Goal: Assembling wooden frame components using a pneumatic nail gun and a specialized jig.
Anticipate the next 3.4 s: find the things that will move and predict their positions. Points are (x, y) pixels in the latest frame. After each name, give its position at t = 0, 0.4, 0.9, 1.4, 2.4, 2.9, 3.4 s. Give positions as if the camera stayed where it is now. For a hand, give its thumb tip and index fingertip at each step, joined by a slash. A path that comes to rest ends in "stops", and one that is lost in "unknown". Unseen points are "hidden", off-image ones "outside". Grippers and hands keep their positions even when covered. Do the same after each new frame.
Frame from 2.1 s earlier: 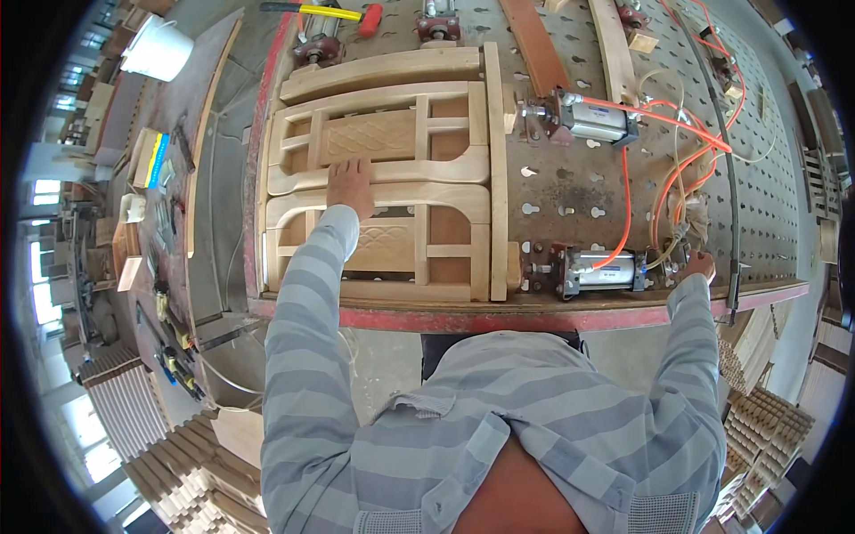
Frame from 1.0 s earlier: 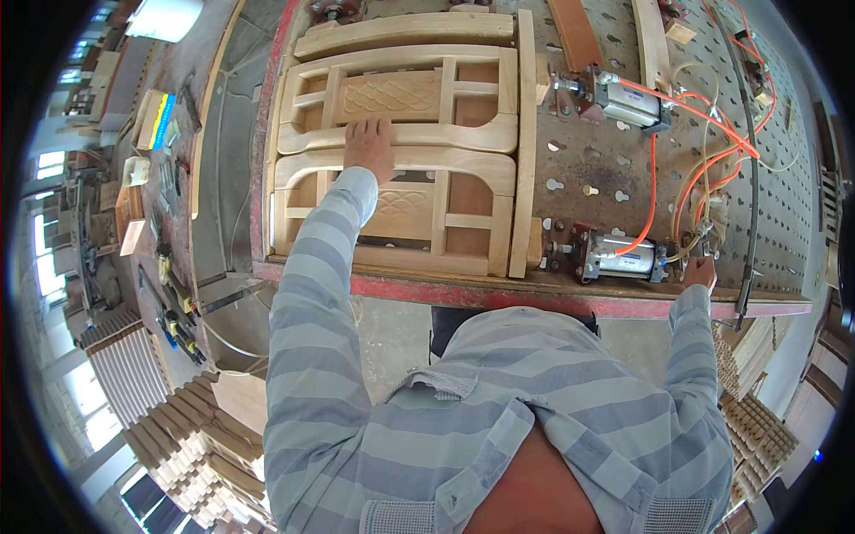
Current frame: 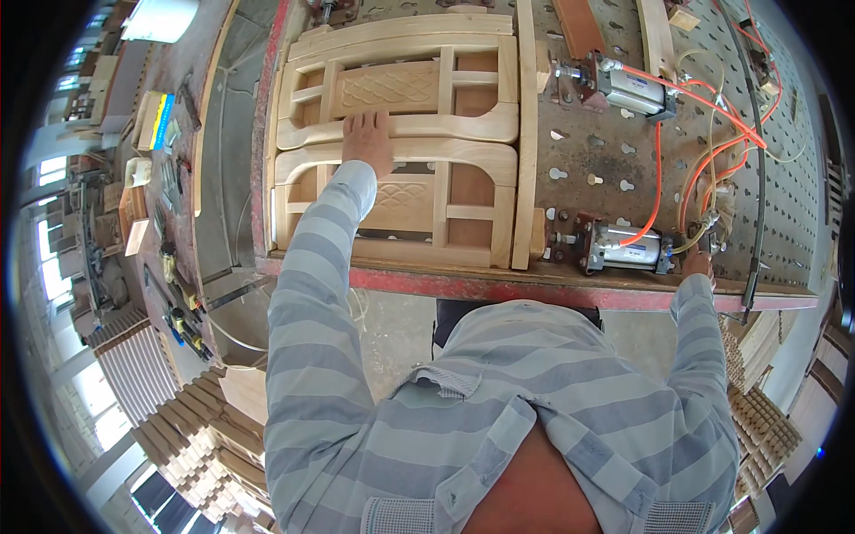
left hand: (380, 147)/(383, 120) (378, 149)/(381, 122) (366, 146)/(373, 119) (376, 170)/(370, 130) (316, 252)/(295, 267) (327, 249)/(301, 262) (324, 280)/(298, 271)
right hand: (696, 245)/(697, 263) (704, 246)/(703, 262) (686, 251)/(684, 253) (701, 253)/(702, 260) (710, 225)/(718, 227) (419, 135)/(428, 98) (393, 149)/(393, 108)

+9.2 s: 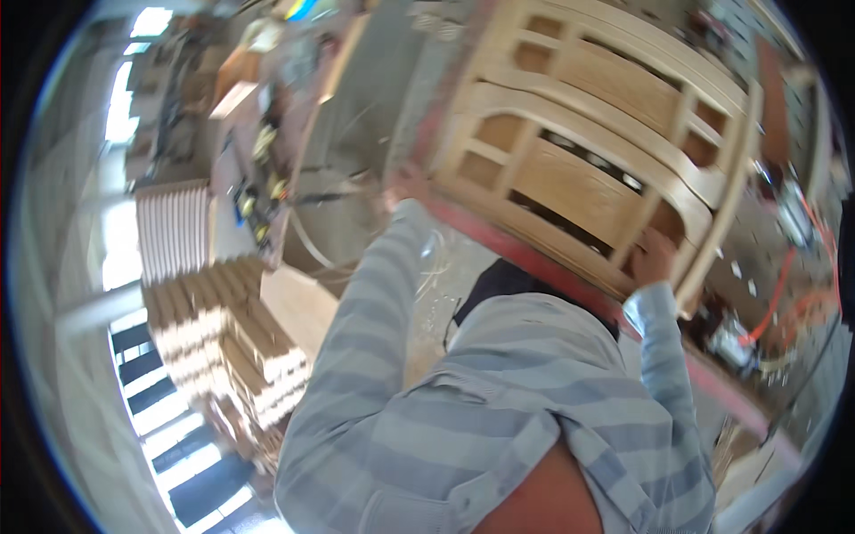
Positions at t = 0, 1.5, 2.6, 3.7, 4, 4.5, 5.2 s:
yellow pneumatic nail gun: (266, 150) (255, 167) (382, 217) (384, 211) (400, 173) (450, 195) (394, 98)
left hand: (416, 163)/(411, 173) (271, 156)/(274, 159) (384, 188)/(390, 193) (391, 181)/(399, 183) (420, 164)/(422, 168) (441, 196)/(448, 177) (418, 90)/(420, 98)
right hand: (639, 250)/(640, 231) (500, 203)/(512, 189) (445, 198)/(445, 225) (450, 188)/(442, 208) (455, 174)/(441, 192) (440, 168)/(430, 172) (445, 124)/(436, 141)

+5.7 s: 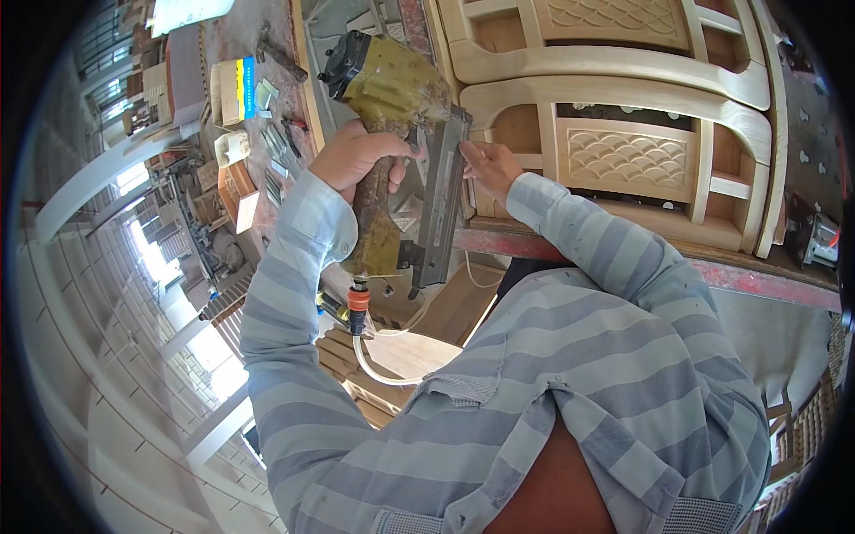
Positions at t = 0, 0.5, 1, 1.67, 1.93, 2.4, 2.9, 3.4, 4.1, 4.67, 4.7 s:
yellow pneumatic nail gun: (394, 144) (395, 76) (377, 85) (381, 77) (363, 7) (389, 28) (385, 25) (383, 23) (420, 22) (459, 49) (460, 49)
left hand: (407, 147)/(419, 147) (386, 129)/(395, 115) (372, 90)/(396, 69) (368, 78)/(390, 61) (352, 47)/(361, 28) (370, 1)/(379, 1) outside (388, 24)/(393, 30) (428, 7)/(435, 16) (441, 6)/(450, 8) (441, 6)/(452, 9)
right hand: (464, 147)/(464, 169) (463, 69)/(449, 87) (456, 68)/(441, 77) (465, 56)/(446, 73) (450, 36)/(433, 53) outside/(458, 16) (454, 3)/(459, 22) (442, 50)/(432, 67) (498, 39)/(504, 57) (529, 23)/(539, 41) (529, 24)/(538, 42)

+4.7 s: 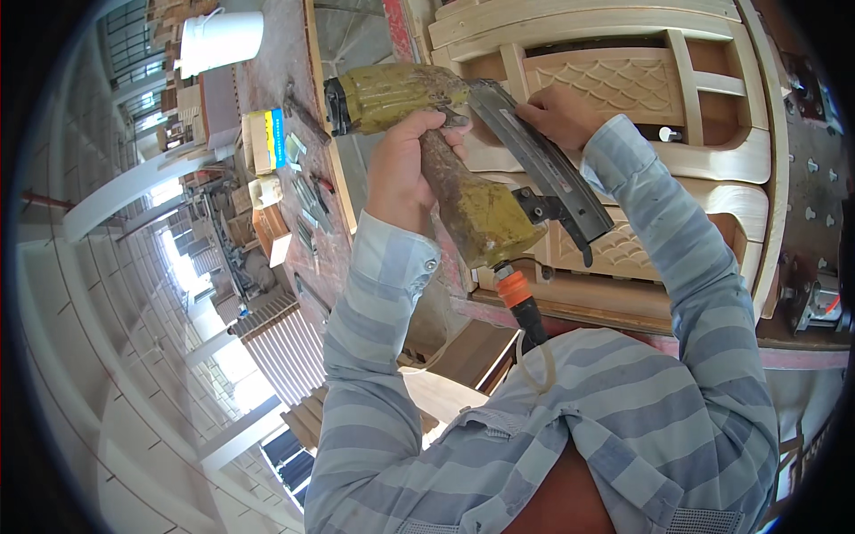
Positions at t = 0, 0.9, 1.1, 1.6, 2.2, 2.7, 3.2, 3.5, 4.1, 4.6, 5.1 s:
yellow pneumatic nail gun: (454, 150) (427, 110) (430, 106) (446, 72) (444, 103) (543, 31) (605, 56) (627, 49) (624, 57) (621, 58) (647, 31)
left hand: (430, 117)/(442, 115) (424, 119)/(439, 86) (419, 111)/(440, 79) (411, 114)/(423, 94) (414, 141)/(418, 138) (516, 75)/(536, 36) (604, 68)/(642, 33) (608, 52)/(633, 18) (616, 82)/(597, 64) (619, 86)/(619, 60) (658, 66)/(645, 44)
right hand: (522, 111)/(534, 124) (488, 82)/(477, 86) (493, 75)/(482, 75) (518, 90)/(517, 92) (531, 121)/(524, 123) (622, 75)/(605, 85) (666, 58)/(640, 56) (658, 77)/(646, 75) (645, 139)/(642, 148) (645, 134)/(640, 142) (652, 86)/(648, 92)

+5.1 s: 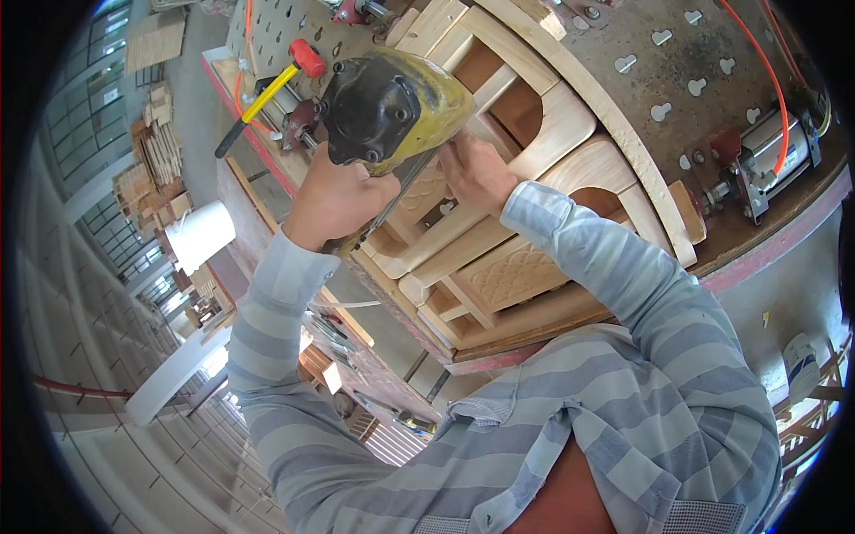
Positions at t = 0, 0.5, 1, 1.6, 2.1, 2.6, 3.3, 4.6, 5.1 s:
yellow pneumatic nail gun: (390, 131) (397, 152) (461, 166) (410, 97) (401, 62) (408, 78) (474, 168) (518, 220) (530, 213)
left hand: (382, 182)/(380, 160) (414, 155)/(422, 154) (473, 158)/(484, 148) (428, 72)/(435, 75) (443, 22)/(442, 32) (449, 62)/(451, 69) (448, 189)/(495, 144) (540, 269)/(545, 257) (561, 256)/(569, 241)
right hand: (442, 149)/(448, 152) (484, 126)/(494, 139) (524, 105)/(532, 114) (485, 62)/(486, 81) (467, 52)/(464, 77) (483, 82)/(484, 108) (526, 146)/(530, 139) (586, 224)/(584, 239) (599, 210)/(593, 228)

